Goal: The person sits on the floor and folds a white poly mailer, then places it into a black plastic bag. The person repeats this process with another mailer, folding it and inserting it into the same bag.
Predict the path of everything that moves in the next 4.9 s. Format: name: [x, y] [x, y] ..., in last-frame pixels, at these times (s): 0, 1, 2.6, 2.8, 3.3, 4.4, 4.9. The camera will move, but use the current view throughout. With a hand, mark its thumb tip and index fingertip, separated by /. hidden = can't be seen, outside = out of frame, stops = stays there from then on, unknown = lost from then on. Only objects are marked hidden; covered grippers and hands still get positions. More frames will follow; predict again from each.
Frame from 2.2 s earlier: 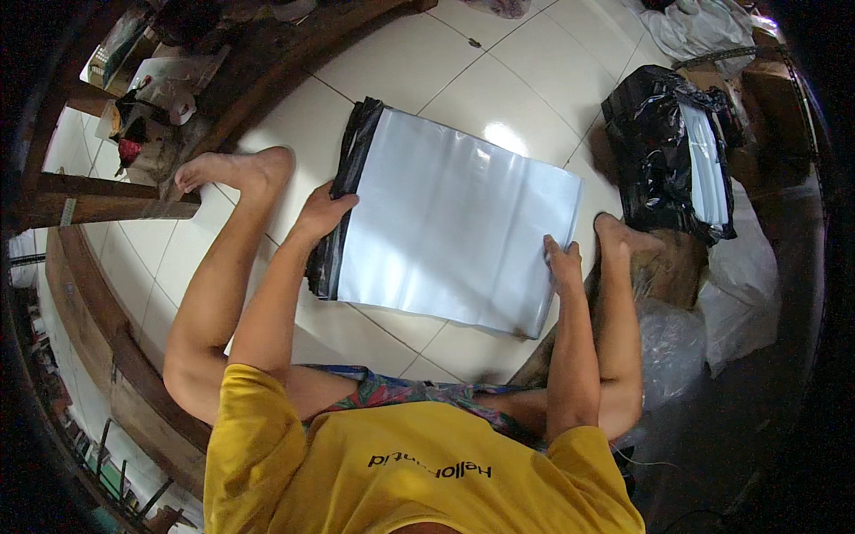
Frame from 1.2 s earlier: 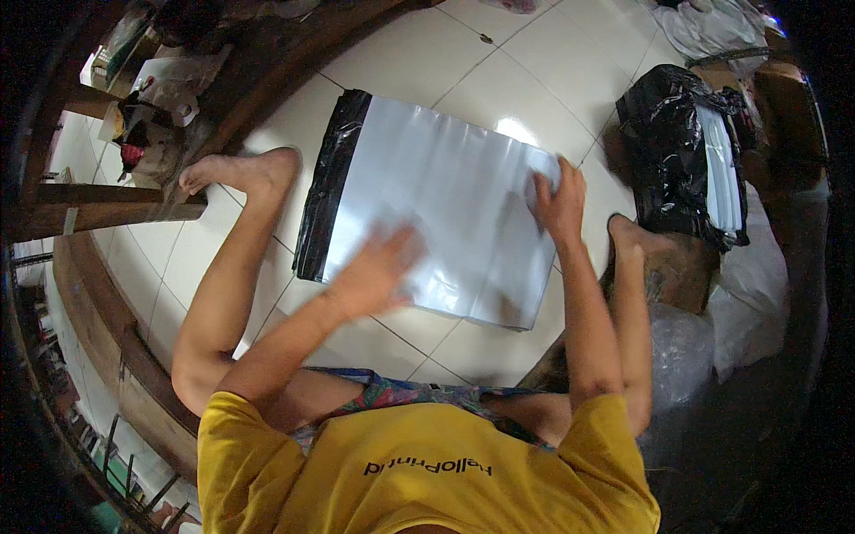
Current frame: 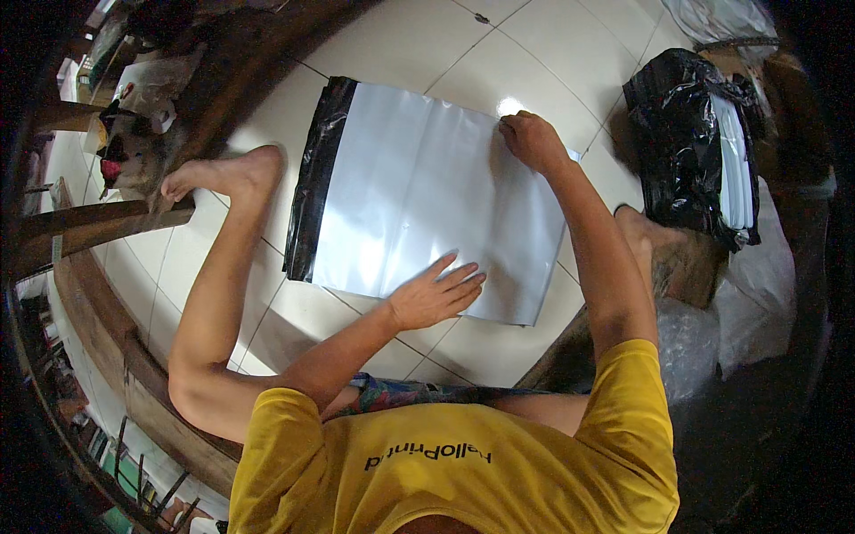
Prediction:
left hand: [460, 313]/[477, 287] [423, 307]/[445, 272] [377, 241]/[359, 199] [378, 235]/[359, 193] [396, 227]/[378, 188] [417, 302]/[422, 282] [416, 296]/[421, 274]
right hand: [506, 128]/[507, 126] [464, 121]/[468, 114] [481, 285]/[509, 247] [486, 274]/[514, 237] [505, 187]/[538, 151] [459, 305]/[457, 282] [452, 292]/[453, 281]

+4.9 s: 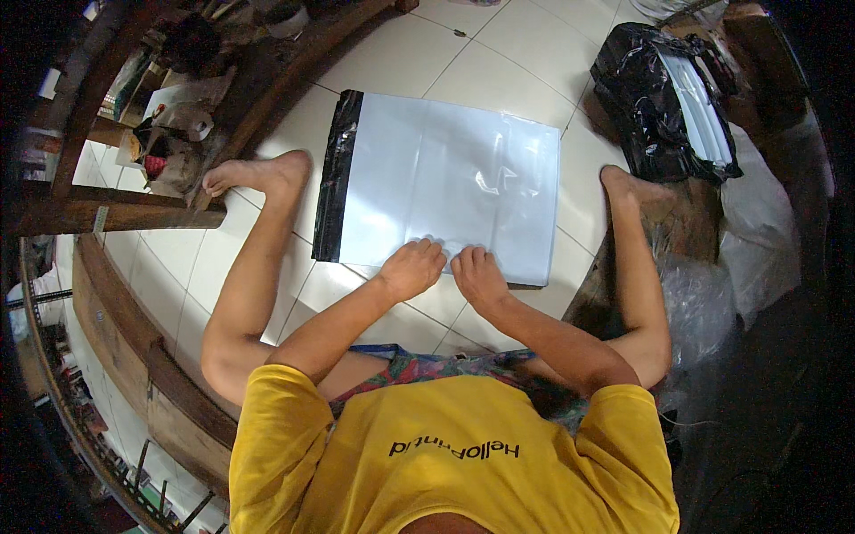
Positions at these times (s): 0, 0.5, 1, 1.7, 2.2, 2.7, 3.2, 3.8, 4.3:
stack of white poly mailers with black flaps: [441, 184] [437, 176] [438, 180] [440, 180] [443, 191] [447, 184] [454, 177] [445, 170] [446, 143]
left hand: [433, 278]/[436, 258] [423, 255]/[427, 243] [380, 255]/[391, 238] [336, 244]/[344, 229] [333, 230]/[332, 211] [404, 258]/[409, 230] [386, 212]/[363, 196] [426, 220]/[427, 189] [444, 179]/[454, 148]
right hand: [465, 271]/[465, 260] [488, 271]/[483, 251] [519, 276]/[507, 253] [538, 268]/[532, 252] [551, 231]/[553, 226] [534, 265]/[521, 231] [550, 221]/[557, 205] [532, 227]/[539, 193] [530, 184]/[530, 149]

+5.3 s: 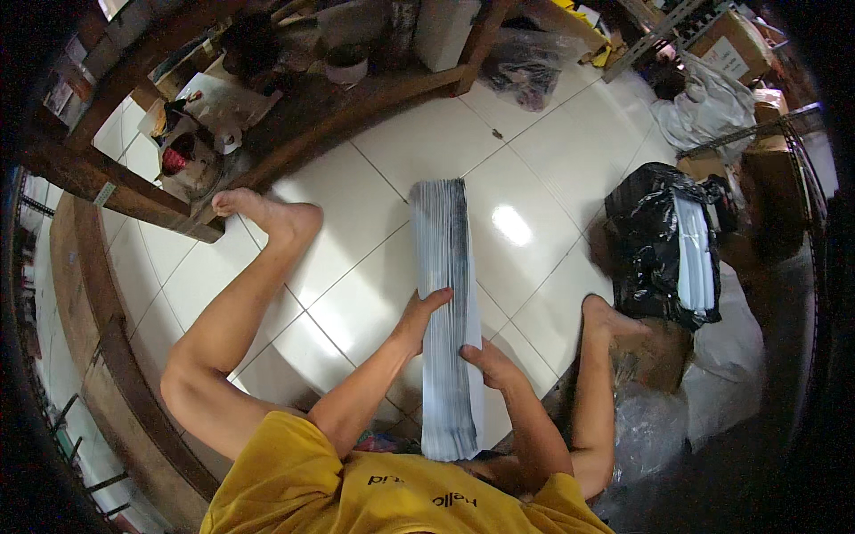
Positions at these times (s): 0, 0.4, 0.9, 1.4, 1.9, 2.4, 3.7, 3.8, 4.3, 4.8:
stack of white poly mailers with black flaps: [448, 310] [526, 199] [498, 247] [473, 204] [468, 222] [483, 223] [532, 270] [531, 276] [543, 258] [544, 255]
left hand: [453, 288]/[450, 283] [503, 335]/[425, 228] [480, 340]/[405, 256] [445, 307]/[435, 238] [460, 321]/[445, 268] [446, 306]/[434, 251] [458, 309]/[420, 242] [461, 311]/[410, 251] [450, 302]/[435, 237] [452, 303]/[432, 239]
right hand: [457, 352]/[456, 328] [434, 344]/[459, 275] [417, 323]/[440, 281] [442, 321]/[486, 248] [408, 316]/[447, 271] [448, 327]/[492, 233] [431, 185]/[473, 61] [431, 183]/[464, 66] [492, 87]/[529, 20] [478, 109]/[495, 39]

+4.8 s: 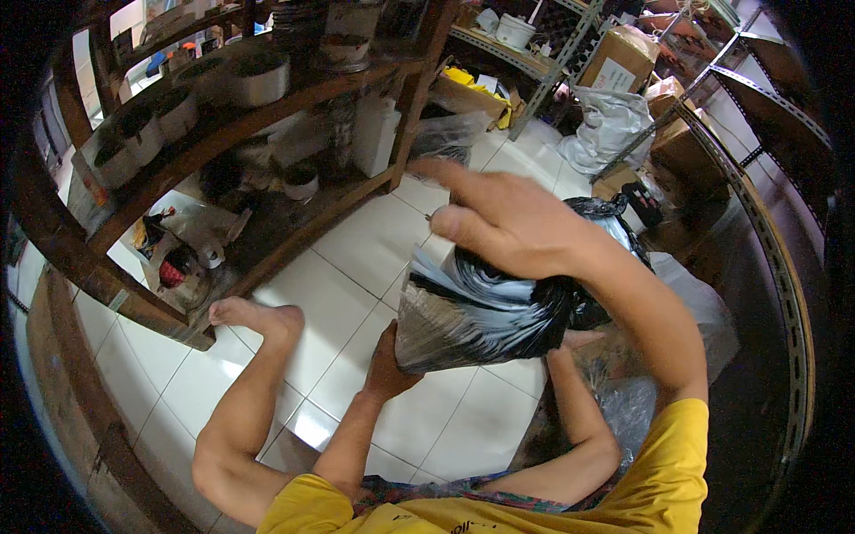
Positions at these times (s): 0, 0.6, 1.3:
right hand: [424, 231]/[422, 175] [471, 203]/[465, 132] [463, 213]/[441, 140]

